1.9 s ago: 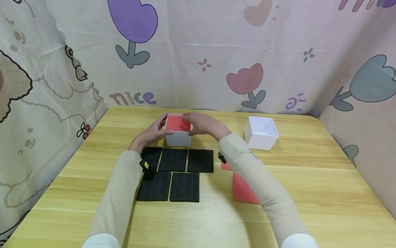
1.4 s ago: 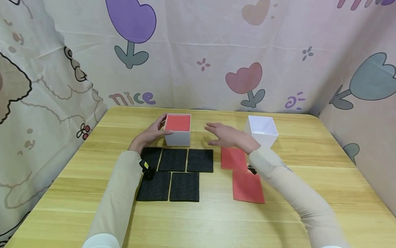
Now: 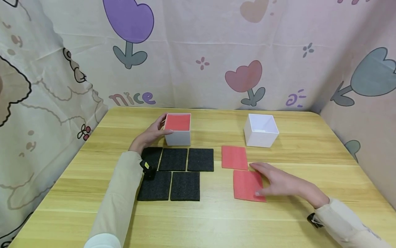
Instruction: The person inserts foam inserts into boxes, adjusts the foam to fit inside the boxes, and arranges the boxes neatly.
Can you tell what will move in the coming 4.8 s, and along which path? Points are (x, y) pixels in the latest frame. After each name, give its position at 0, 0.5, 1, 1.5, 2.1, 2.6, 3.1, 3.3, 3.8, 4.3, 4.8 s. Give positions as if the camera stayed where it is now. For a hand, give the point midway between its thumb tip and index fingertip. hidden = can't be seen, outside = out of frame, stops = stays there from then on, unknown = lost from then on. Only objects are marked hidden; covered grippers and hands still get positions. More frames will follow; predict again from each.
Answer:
red foam square: (249, 186) (248, 186) (249, 187) (248, 174) (238, 162) (231, 156) (217, 147) (211, 142) (201, 131) (190, 123) (181, 122)
right hand: (250, 180) (252, 188) (253, 189) (251, 175) (243, 164) (236, 157) (221, 148) (215, 143) (203, 130) (192, 123) (184, 121)

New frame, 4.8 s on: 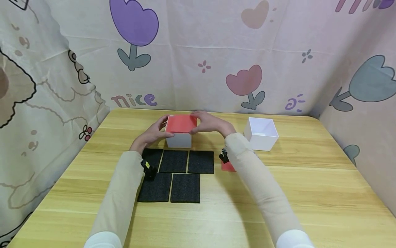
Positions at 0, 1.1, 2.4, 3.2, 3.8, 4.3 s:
right hand: (185, 123) (179, 124) (163, 137) (164, 137) (166, 132) (166, 133)

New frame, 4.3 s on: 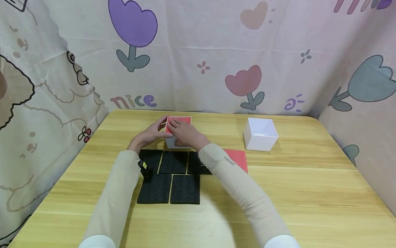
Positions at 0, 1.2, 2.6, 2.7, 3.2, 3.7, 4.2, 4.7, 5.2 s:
red foam square: (238, 159) (238, 159) (234, 161) (234, 161) (233, 160) (220, 154) (202, 136) (187, 127) (178, 125)
right hand: (165, 134) (208, 140) (237, 164) (237, 164) (235, 163) (222, 156) (204, 138) (188, 128) (180, 126)

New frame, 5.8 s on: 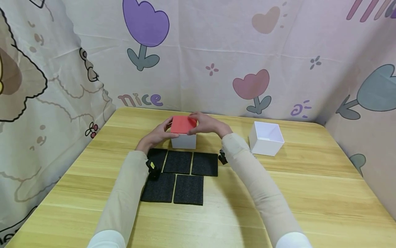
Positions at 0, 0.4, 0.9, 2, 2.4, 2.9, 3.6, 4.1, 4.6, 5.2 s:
right hand: (183, 125) (184, 125) (185, 126) (170, 138) (171, 137) (173, 134) (174, 134) (176, 131) (233, 112) (270, 126)

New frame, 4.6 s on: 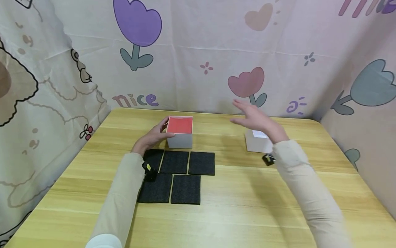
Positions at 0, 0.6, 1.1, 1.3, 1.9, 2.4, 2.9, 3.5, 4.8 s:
black foam square: (153, 159) (153, 159) (153, 159) (153, 159) (153, 159) (153, 159) (150, 160) (148, 153) (217, 137)
left hand: (168, 123) (168, 123) (167, 123) (167, 123) (160, 135) (144, 155) (140, 160) (136, 154) (205, 137)
right hand: (229, 110) (266, 124) (268, 127) (268, 127) stops

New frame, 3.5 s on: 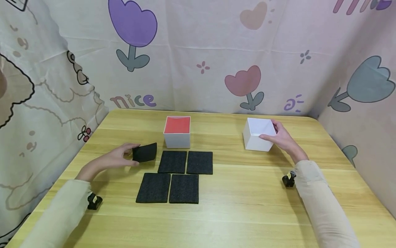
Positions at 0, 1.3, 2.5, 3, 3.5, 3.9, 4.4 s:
black foam square: (145, 153) (212, 136) (252, 122) (258, 126) (261, 125) stops
left hand: (134, 155) (202, 136) (244, 121) (251, 123) (254, 122) stops

